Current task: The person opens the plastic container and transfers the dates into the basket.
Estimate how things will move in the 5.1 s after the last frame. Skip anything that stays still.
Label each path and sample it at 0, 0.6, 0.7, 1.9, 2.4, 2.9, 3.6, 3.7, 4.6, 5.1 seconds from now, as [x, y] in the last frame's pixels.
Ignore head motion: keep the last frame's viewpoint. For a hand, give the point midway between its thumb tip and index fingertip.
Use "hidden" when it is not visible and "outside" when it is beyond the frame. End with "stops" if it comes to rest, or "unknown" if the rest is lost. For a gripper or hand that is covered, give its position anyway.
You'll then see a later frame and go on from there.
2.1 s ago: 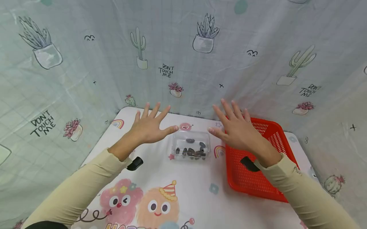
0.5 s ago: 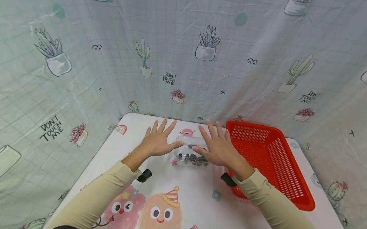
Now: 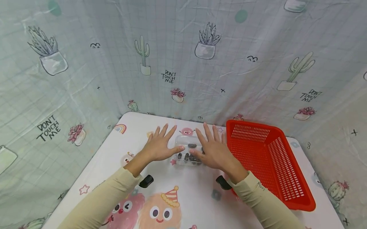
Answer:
left hand: [178, 136] [175, 142] [174, 143] [172, 157] [173, 159] [174, 158] [175, 159] [176, 159] [175, 160] [176, 157]

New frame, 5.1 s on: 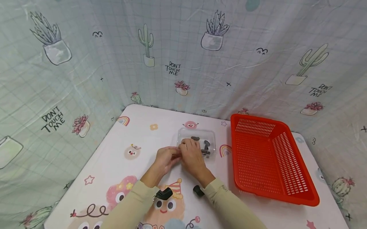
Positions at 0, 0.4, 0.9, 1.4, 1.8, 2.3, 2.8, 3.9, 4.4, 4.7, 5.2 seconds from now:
clear plastic clamshell container: [197, 143] [194, 143] [192, 142] [189, 143] [189, 142] [189, 143] [190, 142] [188, 141] [189, 139] stops
dark brown date: hidden [183, 154] [183, 154] [183, 154] [183, 154] [183, 154] [183, 154] [183, 154] [180, 150] [180, 151] [184, 145]
left hand: [179, 151] [177, 152] [173, 152] [169, 155] stops
right hand: [181, 150] [194, 147] [207, 138] [210, 129] [209, 125] [208, 133] [209, 134] [181, 148] [177, 156] [178, 153] [180, 146]

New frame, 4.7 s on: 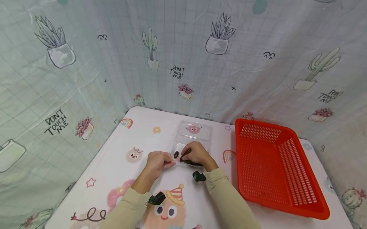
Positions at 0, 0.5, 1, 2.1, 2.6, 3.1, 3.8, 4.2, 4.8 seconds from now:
dark brown date: [182, 159] [183, 153] [186, 147] [220, 131] [232, 129] [242, 130] [250, 130] [252, 131] [253, 135]
right hand: [181, 158] [182, 151] [185, 144] [219, 129] [231, 127] [242, 128] [251, 128] [254, 129] [255, 133]

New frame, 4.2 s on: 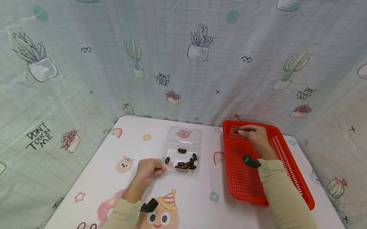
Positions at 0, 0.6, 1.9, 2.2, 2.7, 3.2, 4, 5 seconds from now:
dark brown date: [236, 132] [238, 135] [234, 137] [234, 139] [234, 142] [236, 149] stops
right hand: [239, 130] [240, 134] [237, 137] [236, 138] [236, 142] [240, 135] [197, 134] [167, 160]

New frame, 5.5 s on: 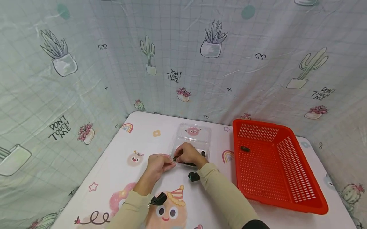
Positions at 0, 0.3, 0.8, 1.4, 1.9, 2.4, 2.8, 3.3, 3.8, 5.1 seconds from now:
dark brown date: [175, 158] [177, 156] [183, 149] [195, 145] [211, 143] [221, 143] [231, 143] [244, 143] [252, 144] [257, 150]
right hand: [175, 160] [177, 157] [182, 149] [195, 146] [210, 144] [222, 143] [232, 143] [244, 143] [252, 144] [259, 151]

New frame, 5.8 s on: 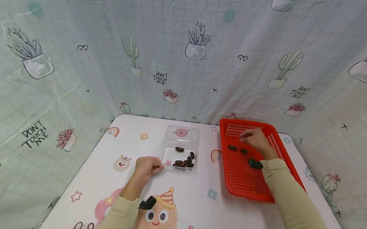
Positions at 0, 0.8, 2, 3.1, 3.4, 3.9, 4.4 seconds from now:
dark brown date: [178, 162] [178, 162] [176, 162] [181, 152] [189, 146] [204, 142] [217, 140]
right hand: [239, 139] [192, 139] [174, 166] [180, 152] [189, 148] [203, 143] [217, 141]

